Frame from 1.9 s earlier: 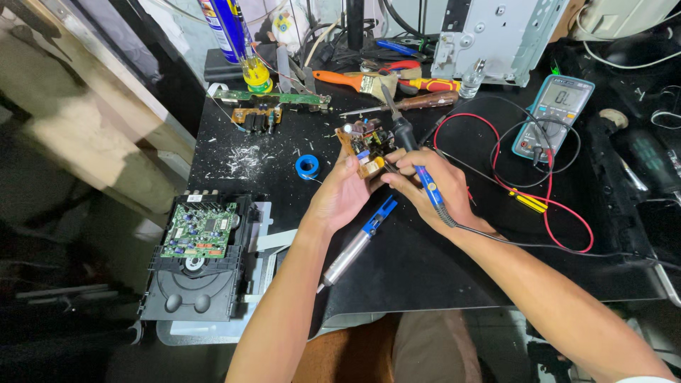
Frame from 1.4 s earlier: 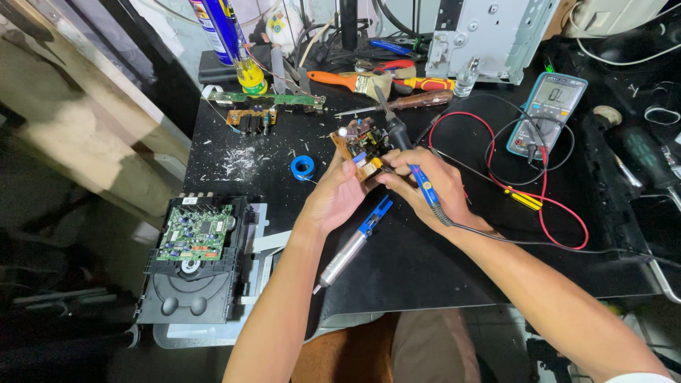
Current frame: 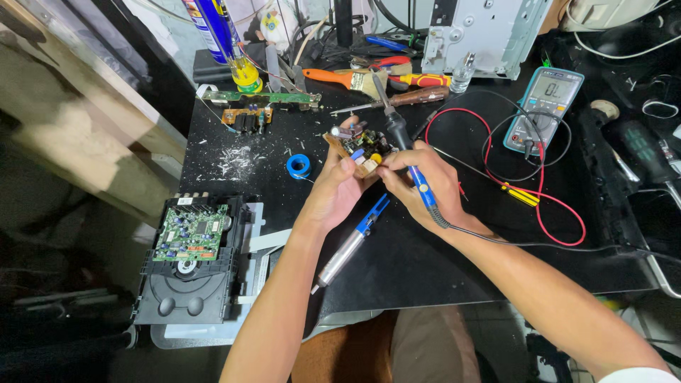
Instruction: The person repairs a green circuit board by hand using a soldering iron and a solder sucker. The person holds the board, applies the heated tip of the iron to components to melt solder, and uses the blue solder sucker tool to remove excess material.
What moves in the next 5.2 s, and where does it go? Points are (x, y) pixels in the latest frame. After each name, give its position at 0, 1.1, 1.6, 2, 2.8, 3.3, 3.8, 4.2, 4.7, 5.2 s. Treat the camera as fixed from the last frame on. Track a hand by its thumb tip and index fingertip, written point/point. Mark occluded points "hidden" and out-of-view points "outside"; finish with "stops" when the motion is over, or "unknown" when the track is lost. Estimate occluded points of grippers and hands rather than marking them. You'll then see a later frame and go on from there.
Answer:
green and brown circuit board: (356, 148) (354, 149) (352, 149) (351, 148) (357, 148) (366, 148) (369, 164) (368, 171) stops
blue soldering iron: (405, 151) (404, 153) (407, 153) (409, 151) (412, 151) (458, 127) (427, 148) (422, 153) (452, 125) (461, 124)
metal tweezers: (382, 164) (378, 165) (376, 165) (375, 165) (380, 165) (414, 127) (401, 154) (396, 163) (406, 174) (406, 174)
left hand: (348, 162)/(354, 117) (336, 161)/(359, 116) (333, 158)/(357, 118) (334, 157)/(356, 117) (343, 156)/(351, 116) (390, 187)/(340, 113) (384, 207)/(359, 130) (355, 172)/(335, 127) (307, 177)/(317, 154) (317, 181)/(314, 161)
right hand: (381, 173)/(397, 164) (380, 175)/(394, 167) (383, 171)/(399, 172) (382, 168)/(403, 171) (384, 169)/(402, 165) (422, 141)/(445, 131) (414, 165)/(418, 151) (411, 170)/(411, 157) (446, 131)/(440, 108) (477, 117)/(454, 113)

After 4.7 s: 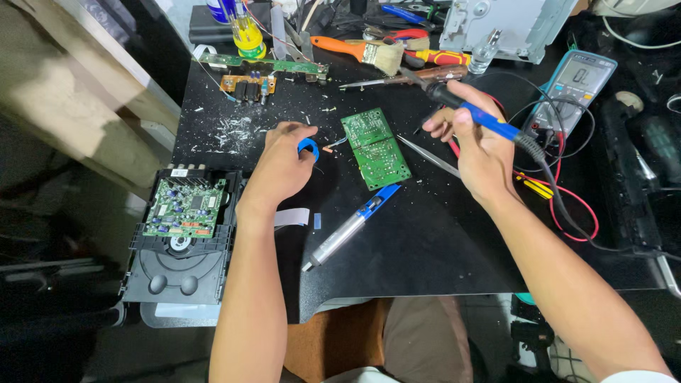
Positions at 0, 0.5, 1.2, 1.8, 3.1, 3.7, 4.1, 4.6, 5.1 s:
blue soldering iron: (463, 106) (469, 106) (461, 133) (453, 142) (447, 146) stops
blue solder spool: (308, 149) (302, 152) (332, 148) (342, 152) (346, 153) stops
left hand: (304, 156)/(316, 132) (316, 161)/(313, 139) (350, 151)/(347, 144) (356, 157)/(358, 146) (361, 158)/(355, 146) stops
right hand: (457, 112)/(450, 87) (487, 99)/(463, 93) (474, 129)/(462, 128) (463, 136)/(452, 138) (454, 140)/(444, 143) stops

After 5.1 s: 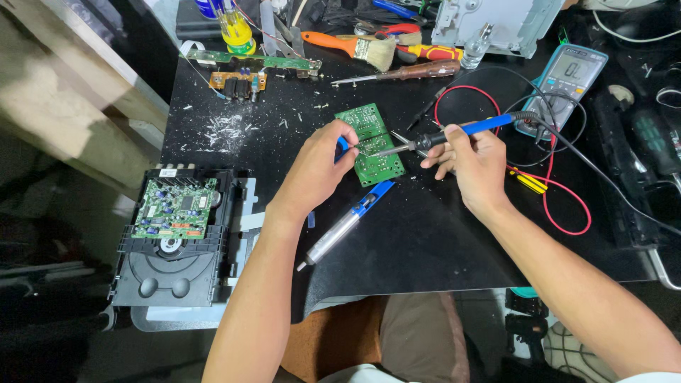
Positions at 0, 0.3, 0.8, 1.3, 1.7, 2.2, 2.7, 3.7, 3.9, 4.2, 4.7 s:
blue and silver solder sucker: (345, 223) (345, 223) (345, 223) (345, 223) (345, 223) (344, 230) (335, 159) (299, 106) (308, 108) (310, 108) (313, 105)
blue solder spool: (343, 145) (344, 145) (340, 145) (294, 131) (300, 144) (284, 150) stops
left hand: (359, 152)/(351, 141) (360, 152)/(352, 142) (357, 151)/(349, 140) (302, 143)/(296, 111) (307, 155)/(302, 126) (371, 227)/(353, 199) (344, 156)/(342, 158) (276, 92)/(289, 80) (282, 93)/(298, 83) (290, 93)/(305, 85) (299, 91)/(312, 84)

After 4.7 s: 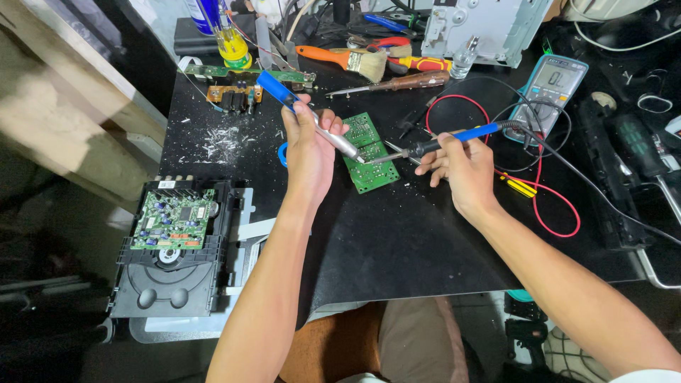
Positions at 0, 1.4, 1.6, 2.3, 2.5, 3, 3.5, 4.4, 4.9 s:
blue and silver solder sucker: (311, 118) (263, 127) (258, 126) (282, 121) (300, 125) (306, 127) (306, 127) (300, 127) (264, 132)
left hand: (297, 105)/(310, 99) (199, 106)/(260, 132) (211, 105)/(257, 124) (262, 105)/(271, 99) (280, 109)/(279, 93) (291, 111)/(292, 103) (298, 112)/(298, 103) (283, 112)/(295, 102) (189, 113)/(256, 135)

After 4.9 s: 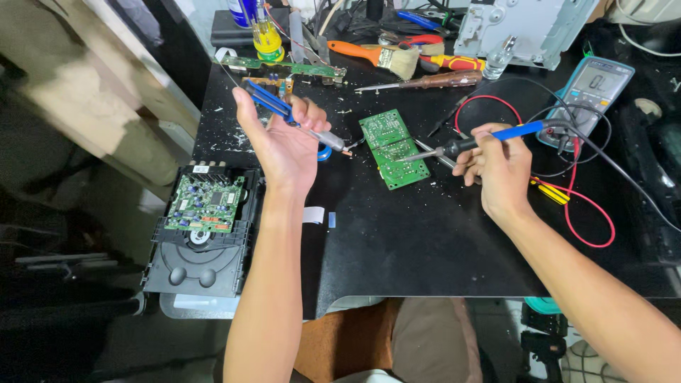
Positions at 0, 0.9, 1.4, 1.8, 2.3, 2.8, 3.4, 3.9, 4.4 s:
blue and silver solder sucker: (298, 120) (303, 112) (341, 115) (342, 118) (346, 119) (355, 118) (355, 118) (304, 128) (325, 139)
left hand: (229, 96)/(290, 123) (288, 95)/(297, 92) (325, 102)/(328, 95) (328, 104)/(331, 98) (334, 105)/(337, 100) (345, 107)/(346, 99) (351, 107)/(351, 95) (225, 98)/(291, 127) (322, 106)/(332, 116)
right hand: (485, 133)/(476, 134) (474, 139)/(470, 141) (472, 139)/(469, 141) (473, 142)/(469, 141) (473, 141)/(468, 141) (472, 142)/(469, 141) (485, 134)/(480, 134) (489, 131)/(485, 127) (443, 164)/(449, 140)

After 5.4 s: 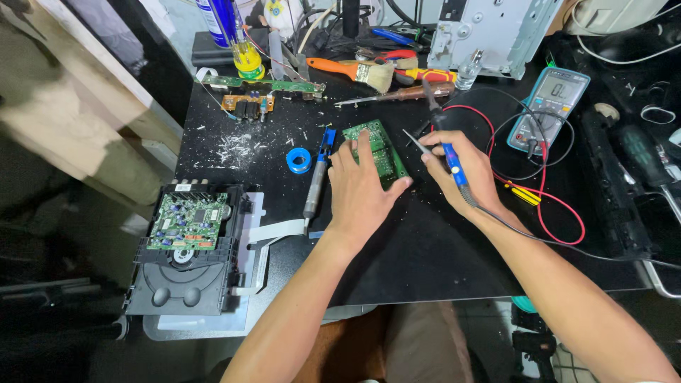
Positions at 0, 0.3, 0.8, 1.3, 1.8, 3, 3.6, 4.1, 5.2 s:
green and brown circuit board: (378, 155) (386, 145) (378, 124) (373, 139) (376, 135) (381, 144) (379, 148) (379, 148) (397, 148)
blue soldering iron: (445, 138) (444, 145) (465, 131) (446, 149) (448, 149) (430, 153) (426, 154) (427, 155) (461, 140)
metal tweezers: (421, 147) (418, 153) (433, 137) (421, 156) (421, 156) (407, 157) (401, 156) (399, 157) (424, 139)
left hand: (412, 182)/(361, 132) (405, 182)/(361, 121) (381, 145)/(346, 122) (355, 148)/(372, 135) (349, 141)/(378, 126) (352, 140)/(381, 136) (352, 142)/(385, 144) (353, 143)/(386, 142) (366, 150)/(396, 132)
right hand: (426, 157)/(431, 139) (420, 167)/(428, 148) (434, 151)/(451, 136) (423, 167)/(432, 154) (424, 167)/(435, 154) (422, 179)/(421, 166) (415, 182)/(417, 170) (416, 182)/(417, 173) (436, 154)/(450, 154)

